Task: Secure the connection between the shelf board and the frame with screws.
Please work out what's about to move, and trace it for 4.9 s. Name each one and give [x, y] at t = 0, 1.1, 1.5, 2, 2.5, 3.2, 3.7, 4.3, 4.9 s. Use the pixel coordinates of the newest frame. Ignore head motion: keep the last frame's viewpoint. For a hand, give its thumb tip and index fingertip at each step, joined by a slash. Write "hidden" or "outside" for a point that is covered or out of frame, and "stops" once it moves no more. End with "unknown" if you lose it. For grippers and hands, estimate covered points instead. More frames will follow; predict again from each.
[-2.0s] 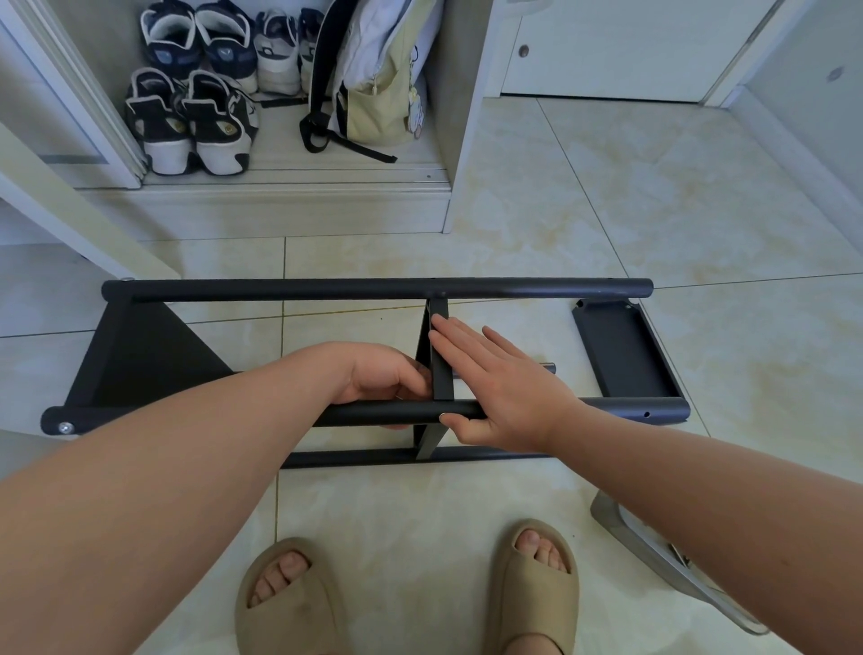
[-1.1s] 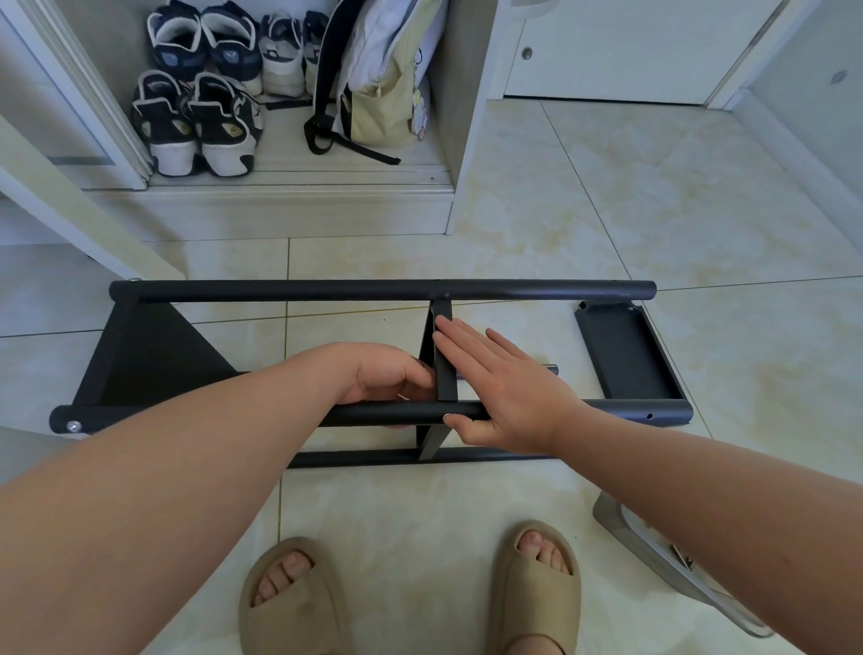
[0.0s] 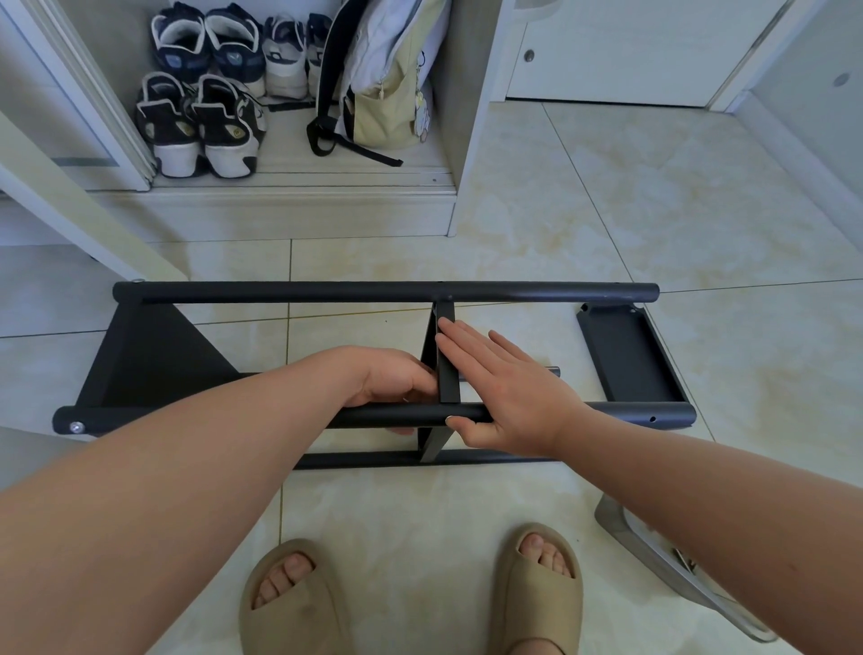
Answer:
left hand: [441, 399]/[449, 405] [436, 402]/[448, 404] [434, 399]/[447, 402] [430, 401]/[443, 407] [424, 406]/[437, 402] [436, 401]/[441, 409] [434, 402]/[445, 409] [422, 406]/[441, 403] [444, 397]/[448, 407]

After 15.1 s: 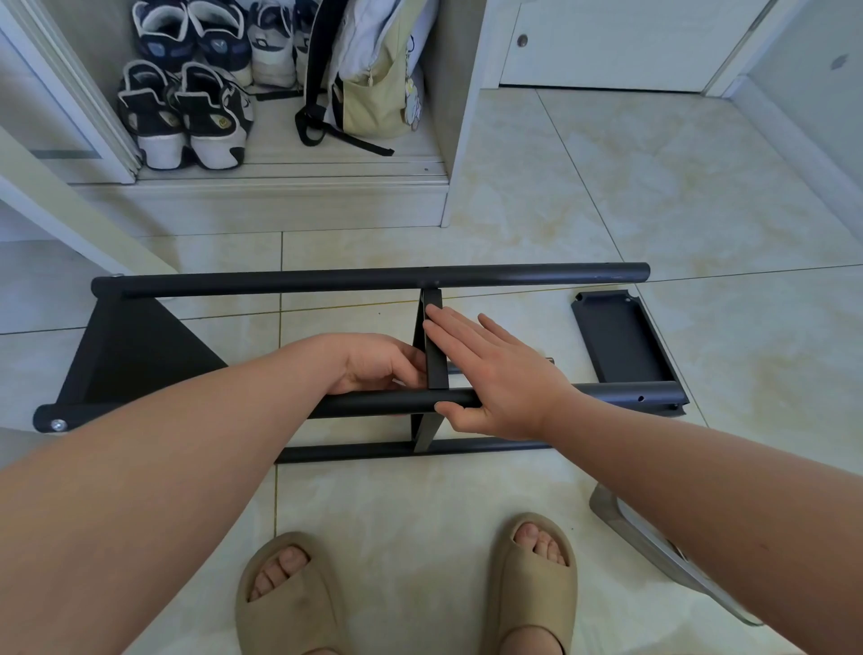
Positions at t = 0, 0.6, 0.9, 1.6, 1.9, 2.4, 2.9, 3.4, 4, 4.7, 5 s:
black metal shelf frame: [430, 357] [430, 357] [430, 357] [426, 367] [428, 370] [404, 335] [399, 347] stops
left hand: [417, 395]/[435, 386] [425, 392]/[434, 395] [417, 395]/[439, 392] [387, 429]/[359, 418] [376, 345]/[365, 340] [342, 239]/[342, 234] [360, 277]/[347, 250] [545, 388]/[542, 349] [609, 501]/[616, 495] [586, 484]/[637, 474] [551, 417]/[563, 403]
right hand: [438, 402]/[430, 321] [437, 402]/[430, 321] [438, 402]/[430, 321] [496, 408]/[489, 391] [499, 336]/[496, 315] [433, 252]/[433, 219] [432, 282]/[438, 248] [589, 368]/[597, 319] [673, 506]/[667, 495] [639, 480]/[649, 476] [622, 447]/[629, 445]

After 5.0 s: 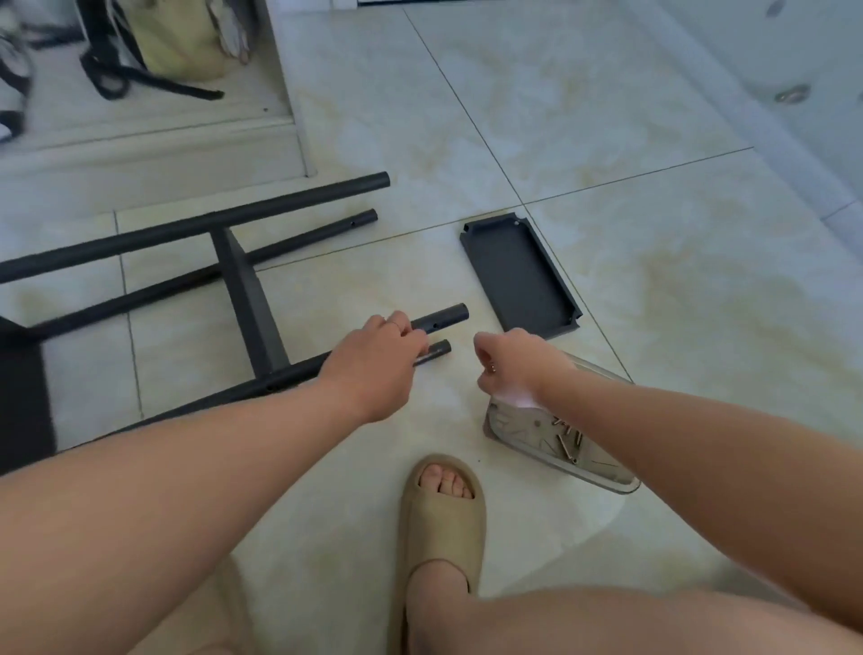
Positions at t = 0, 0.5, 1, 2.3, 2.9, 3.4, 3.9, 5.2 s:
black metal shelf frame: [251, 311] [251, 311] [254, 316] [254, 315] [263, 305] [256, 291] stops
left hand: [408, 357]/[424, 340] [216, 350]/[214, 356] [262, 358]/[260, 386] [264, 362]/[264, 387] [271, 354]/[261, 373] [301, 310]/[291, 299] [491, 431]/[506, 408] [499, 432]/[509, 426]
right hand: [491, 372]/[493, 369] [278, 379]/[270, 379] [276, 389]/[282, 390] [264, 393]/[276, 392] [273, 371]/[302, 372] [402, 385]/[407, 336] [558, 413]/[559, 395] [544, 415]/[548, 414]

